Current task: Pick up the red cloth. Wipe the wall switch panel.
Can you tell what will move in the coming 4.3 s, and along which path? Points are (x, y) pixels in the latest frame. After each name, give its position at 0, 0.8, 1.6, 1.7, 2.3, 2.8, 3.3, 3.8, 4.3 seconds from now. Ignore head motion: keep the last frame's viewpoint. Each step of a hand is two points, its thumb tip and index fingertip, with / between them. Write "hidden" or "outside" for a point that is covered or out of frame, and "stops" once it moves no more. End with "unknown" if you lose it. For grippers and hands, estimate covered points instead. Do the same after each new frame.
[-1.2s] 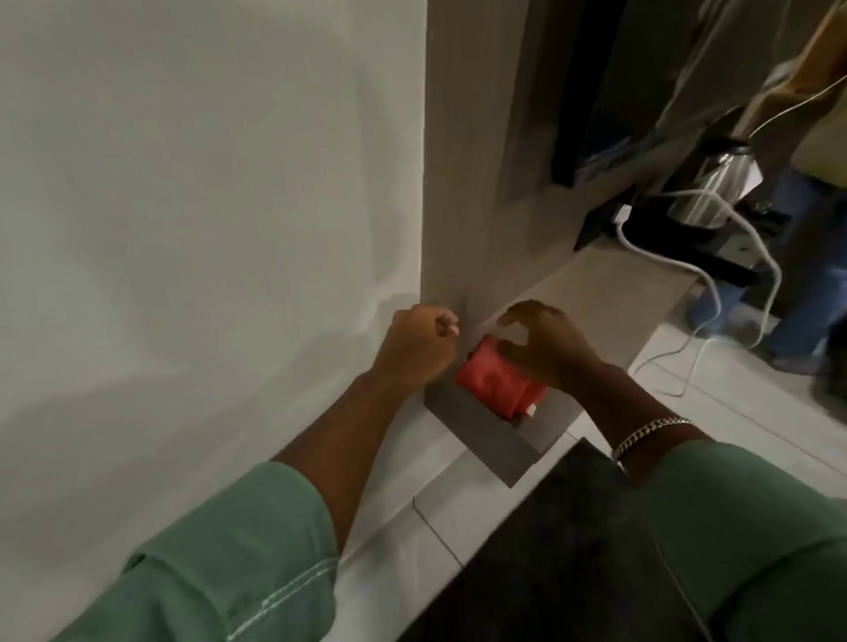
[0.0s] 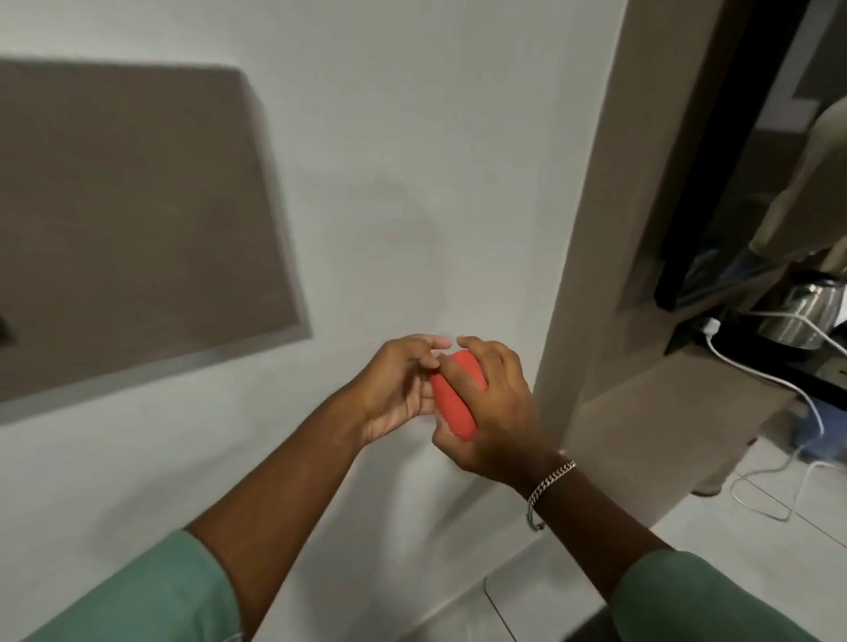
red folded cloth: (459, 392) outside outside outside outside outside outside outside outside
left hand: (438, 363)/(462, 348) outside outside outside outside outside outside outside outside
right hand: (438, 422)/(436, 358) outside outside outside outside outside outside outside outside

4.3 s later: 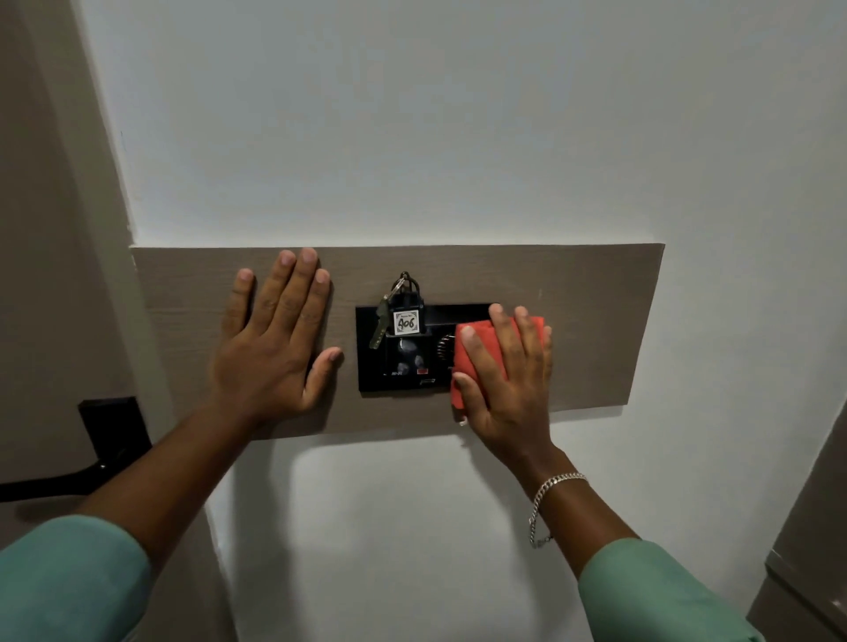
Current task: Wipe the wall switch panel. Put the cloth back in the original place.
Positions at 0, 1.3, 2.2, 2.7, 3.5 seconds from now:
red folded cloth: (498, 363) (422, 354) (476, 352) (605, 363) outside
left hand: (336, 337)/(317, 263) (334, 336)/(313, 262) (440, 340)/(423, 289) (561, 364)/(567, 352) outside
right hand: (465, 362)/(473, 321) (373, 364)/(394, 307) (440, 364)/(478, 294) (560, 384)/(641, 308) outside

